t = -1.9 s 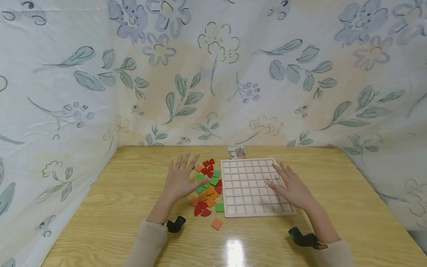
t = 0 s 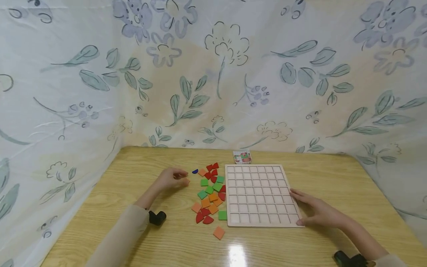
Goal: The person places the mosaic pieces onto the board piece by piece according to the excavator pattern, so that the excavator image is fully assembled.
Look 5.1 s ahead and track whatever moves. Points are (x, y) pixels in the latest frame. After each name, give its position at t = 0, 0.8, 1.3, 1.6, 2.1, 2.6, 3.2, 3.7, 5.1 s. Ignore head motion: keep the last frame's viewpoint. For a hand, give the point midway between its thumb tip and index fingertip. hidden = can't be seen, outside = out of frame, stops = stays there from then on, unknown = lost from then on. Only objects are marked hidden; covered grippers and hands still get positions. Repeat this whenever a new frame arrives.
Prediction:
orange square tile: (186, 182) (185, 183) (185, 182) (186, 179) (201, 178) (224, 179) (238, 180) (247, 183) (248, 184)
left hand: (189, 178) (187, 184) (185, 183) (186, 181) (201, 180) (225, 181) (240, 182) (248, 184) (250, 185)

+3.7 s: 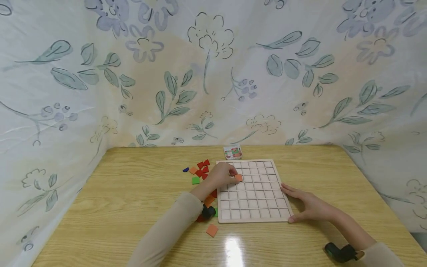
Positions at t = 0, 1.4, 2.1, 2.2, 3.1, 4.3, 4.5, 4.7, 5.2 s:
bright green square tile: (195, 180) (195, 180) (195, 180) (195, 180) (195, 180) (205, 175) (212, 173) (219, 173) (223, 175)
left hand: (240, 179) (242, 180) (210, 168) (204, 170) (195, 179) (208, 176) (216, 174) (222, 174) (226, 175)

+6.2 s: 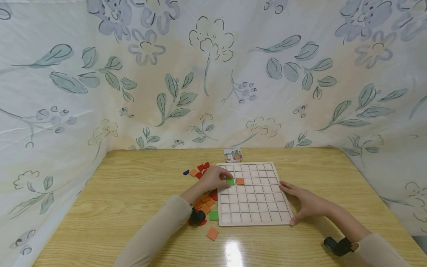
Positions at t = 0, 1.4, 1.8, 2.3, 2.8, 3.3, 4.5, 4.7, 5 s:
red quarter-circle tile: (199, 176) (199, 176) (199, 176) (199, 176) (197, 175) (197, 176) (221, 180) stops
left hand: (234, 183) (213, 164) (196, 169) (199, 176) (203, 177) (201, 176) (225, 182) stops

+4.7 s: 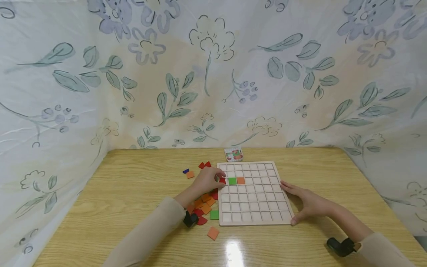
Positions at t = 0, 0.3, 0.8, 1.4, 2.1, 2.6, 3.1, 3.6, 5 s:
teal-green square tile: (195, 195) (195, 195) (195, 195) (195, 195) (197, 196) (195, 194) (194, 190) (215, 189) (225, 189)
left hand: (227, 182) (227, 181) (227, 176) (205, 177) (197, 195) (197, 195) (196, 192) (217, 190) (228, 187)

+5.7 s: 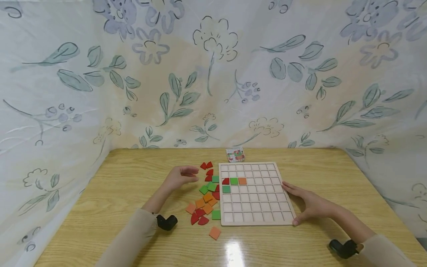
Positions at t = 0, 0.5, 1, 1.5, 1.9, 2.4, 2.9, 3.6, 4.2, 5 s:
orange square tile: (192, 174) (192, 174) (192, 174) (194, 173) (206, 178) (222, 193) (227, 198) stops
left hand: (199, 175) (195, 173) (195, 174) (198, 173) (210, 178) (227, 194) (232, 200) (233, 200) (224, 188) (197, 224)

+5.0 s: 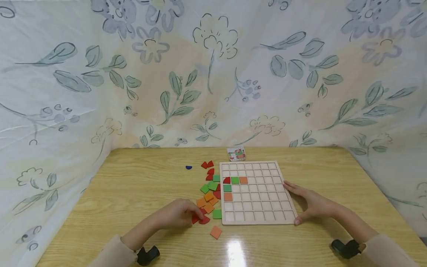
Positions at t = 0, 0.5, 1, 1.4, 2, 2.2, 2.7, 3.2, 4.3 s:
red quarter-circle tile: (195, 220) (198, 218) (197, 220) (199, 220) (202, 222) (204, 218) (221, 204) (227, 205) (229, 205)
left hand: (198, 223) (205, 223) (205, 224) (204, 223) (206, 222) (208, 219) (224, 205) (232, 206) (229, 205)

